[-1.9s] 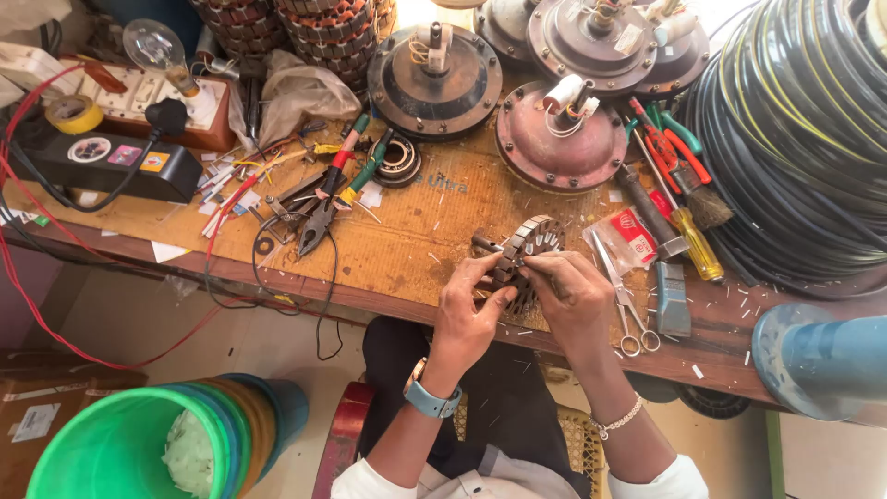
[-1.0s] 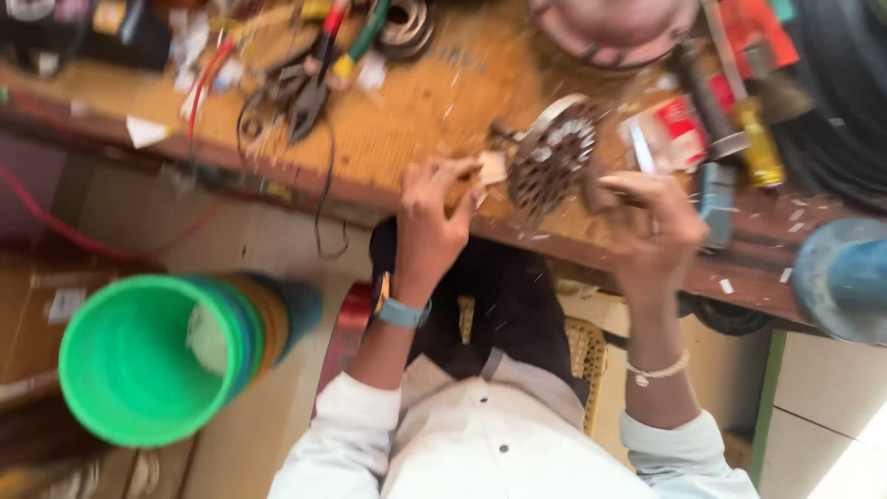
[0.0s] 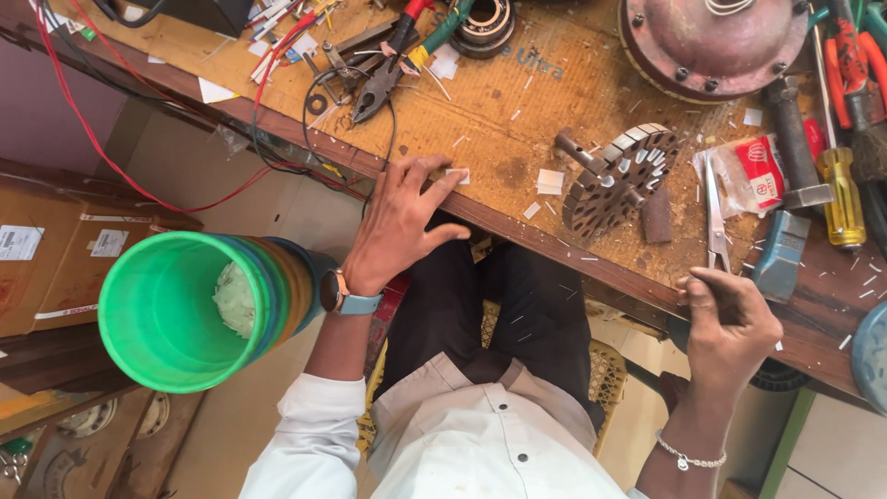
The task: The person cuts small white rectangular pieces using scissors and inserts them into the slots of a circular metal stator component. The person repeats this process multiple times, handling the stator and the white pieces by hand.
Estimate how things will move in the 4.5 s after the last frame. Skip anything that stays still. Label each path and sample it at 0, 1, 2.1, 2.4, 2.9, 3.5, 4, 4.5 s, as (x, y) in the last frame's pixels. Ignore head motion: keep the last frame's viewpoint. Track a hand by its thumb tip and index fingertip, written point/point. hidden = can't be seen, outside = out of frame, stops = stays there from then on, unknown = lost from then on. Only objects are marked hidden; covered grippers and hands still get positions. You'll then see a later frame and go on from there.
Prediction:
metal scissors: (715, 229) (715, 229) (715, 229) (732, 258) (718, 287) (545, 351) (550, 344) (544, 350)
small white rectangular piece: (457, 176) (520, 326) (513, 315) (511, 312) (540, 328) (549, 312) (536, 298) (519, 295)
left hand: (458, 227)/(457, 172) (513, 330)/(553, 299) (511, 310)/(506, 313) (518, 312)/(517, 306) (537, 330)/(535, 323) (552, 308)/(543, 293) (534, 292)/(540, 287) (516, 290)/(525, 287)
right hand: (694, 277)/(696, 274) (527, 332)/(529, 310) (693, 319)/(702, 309) (712, 324)/(738, 310) (694, 344)/(756, 305) (529, 403)/(508, 379) (551, 403)/(536, 384) (544, 408)/(525, 392)

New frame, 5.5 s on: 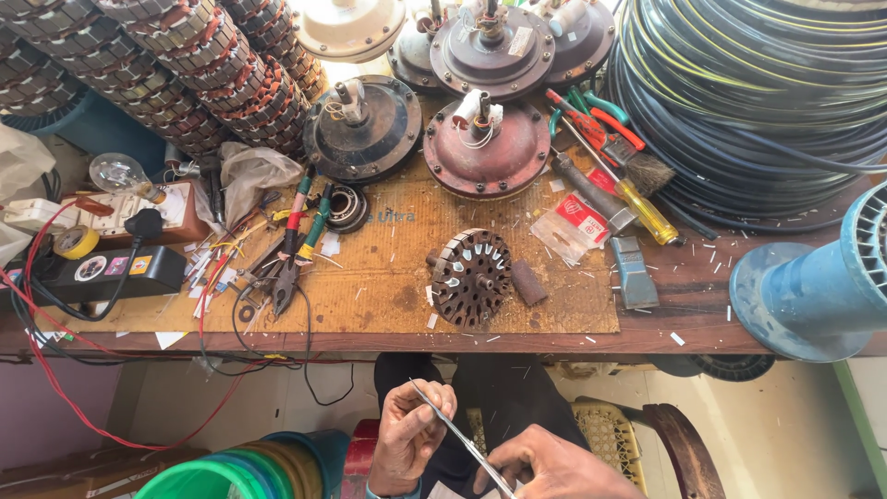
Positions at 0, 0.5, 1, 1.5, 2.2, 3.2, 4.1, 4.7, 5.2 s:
metal scissors: (467, 444) (495, 428) (548, 380) (549, 397) (513, 390) (469, 424) (478, 435) (499, 429) (503, 434)
small white rectangular piece: (435, 406) (430, 390) (495, 428) (500, 427) (466, 416) (441, 382) (445, 374) (467, 381) (469, 384)
left hand: (429, 405)/(438, 404) (429, 390)/(433, 387) (494, 435)/(493, 392) (504, 434)/(496, 423) (475, 423)/(473, 402) (432, 382)/(439, 374) (443, 376)/(448, 366) (465, 382)/(474, 371) (469, 388)/(477, 378)
right hand: (519, 493)/(502, 464) (507, 489)/(498, 481) (511, 428)/(506, 397) (509, 440)/(511, 423) (495, 439)/(483, 411) (502, 487)/(481, 474) (501, 497)/(478, 477) outside/(498, 489) outside/(505, 491)

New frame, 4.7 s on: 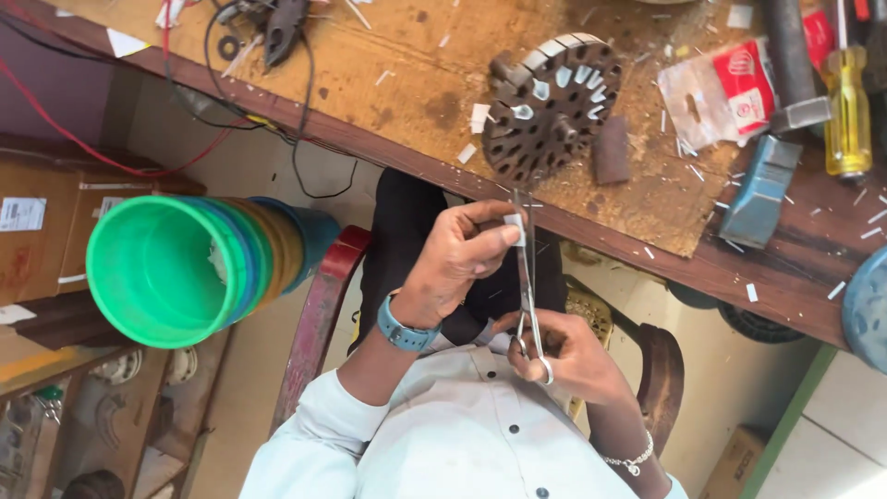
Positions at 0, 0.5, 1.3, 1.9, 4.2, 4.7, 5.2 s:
metal scissors: (527, 288) (528, 294) (523, 305) (613, 272) hidden hidden (649, 137)
small white rectangular piece: (514, 229) (517, 235) (501, 260) (492, 228) hidden hidden hidden
left hand: (513, 230)/(526, 219) (517, 240)/(529, 230) (497, 251)/(507, 251) (484, 224)/(490, 217) unknown
right hand: (511, 368)/(498, 336) (519, 381)/(503, 339) (524, 380)/(519, 355) (573, 324)/(573, 286) (526, 191)/(524, 179) unknown

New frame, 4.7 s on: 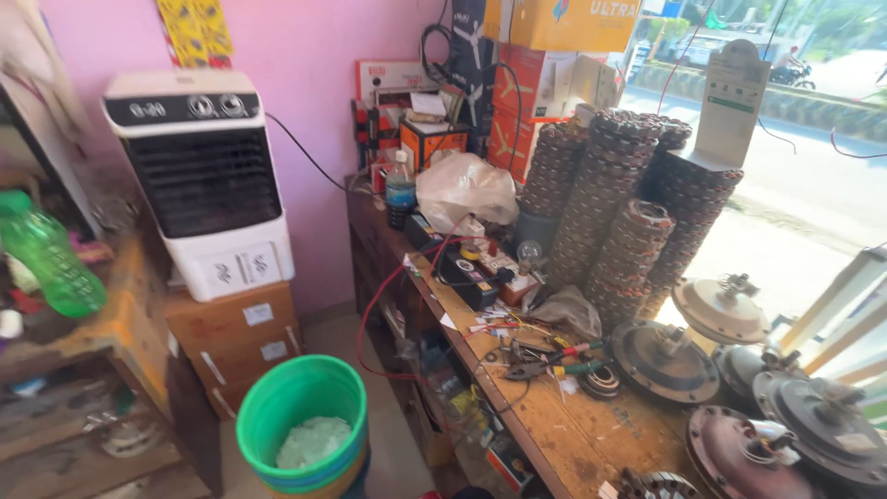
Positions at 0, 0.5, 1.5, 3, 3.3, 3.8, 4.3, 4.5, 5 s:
round slotted metal stator: (663, 488) (663, 488) (663, 488) (640, 455) (642, 463) stops
small white rectangular piece: hidden hidden hidden hidden hidden hidden (573, 437) (578, 494) outside

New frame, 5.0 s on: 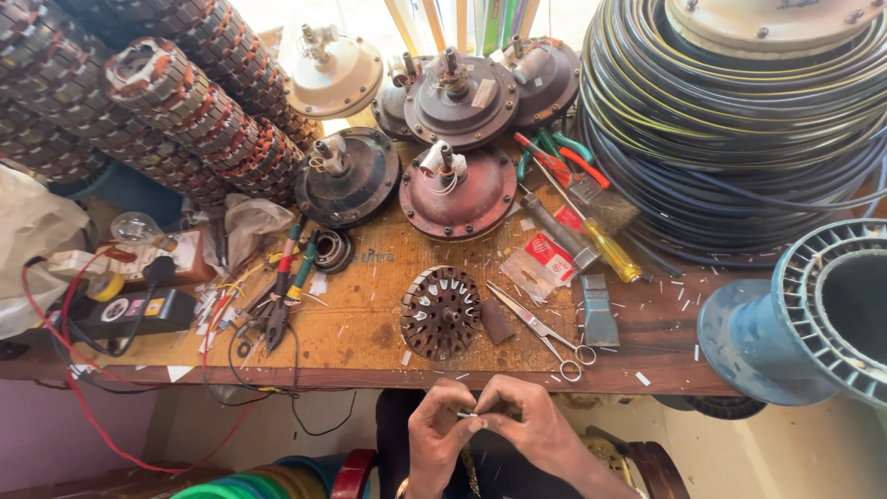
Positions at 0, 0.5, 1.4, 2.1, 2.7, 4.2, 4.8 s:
metal scissors: (542, 331) (542, 331) (614, 346) (518, 453) (508, 438) (482, 456) (519, 427)
small white rectangular piece: (470, 416) (493, 416) (452, 445) (439, 469) (438, 443) (430, 433) (422, 420)
left hand: (481, 420)/(470, 401) (489, 415)/(489, 409) (446, 440)/(450, 438) (436, 466)/(433, 452) (430, 435)/(441, 425) (424, 428)/(433, 425) (420, 417)/(429, 410)
right hand: (481, 423)/(486, 414) (523, 399)/(526, 386) (645, 399)/(660, 341) outside (524, 490)/(519, 490) outside (507, 493)/(497, 466)

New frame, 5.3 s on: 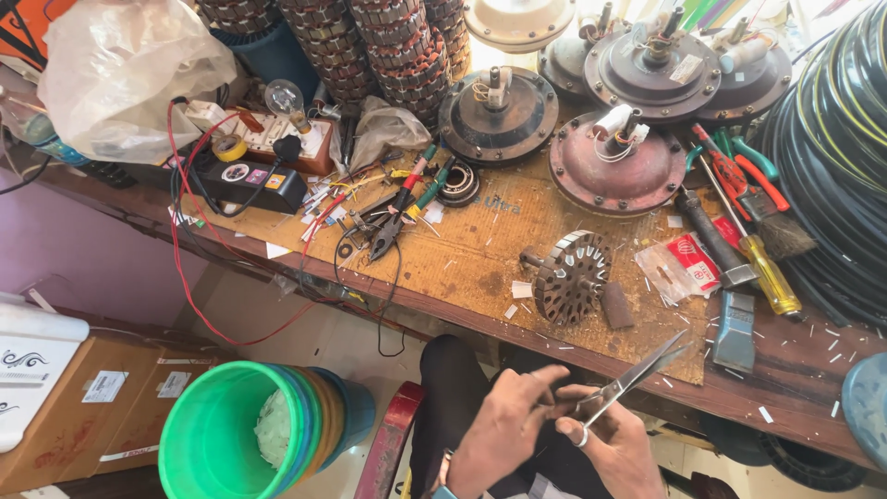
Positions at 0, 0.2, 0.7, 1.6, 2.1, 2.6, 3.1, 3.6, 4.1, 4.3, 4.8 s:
metal scissors: (619, 388) (628, 402) (615, 397) (625, 416) (605, 401) (538, 436) (532, 430) (530, 427) (533, 425) (533, 429) (534, 421)
small white rectangular piece: (542, 401) (559, 415) (557, 415) (553, 414) (536, 397) (518, 378) stops
left hand: (551, 413)/(564, 366) (556, 421)/(575, 384) (560, 434)/(579, 422) (565, 415)/(558, 410) (551, 415)/(554, 406) (518, 374)/(523, 344) (510, 370)/(519, 367) stops
right hand: (565, 424)/(568, 393) (573, 422)/(579, 396) (573, 437)/(578, 411) (567, 430)/(577, 416) (551, 425)/(558, 407) outside/(517, 476) (535, 494)/(518, 471) (528, 493)/(511, 469) (529, 491)/(509, 460) (529, 492)/(515, 466) (538, 496)/(513, 463)

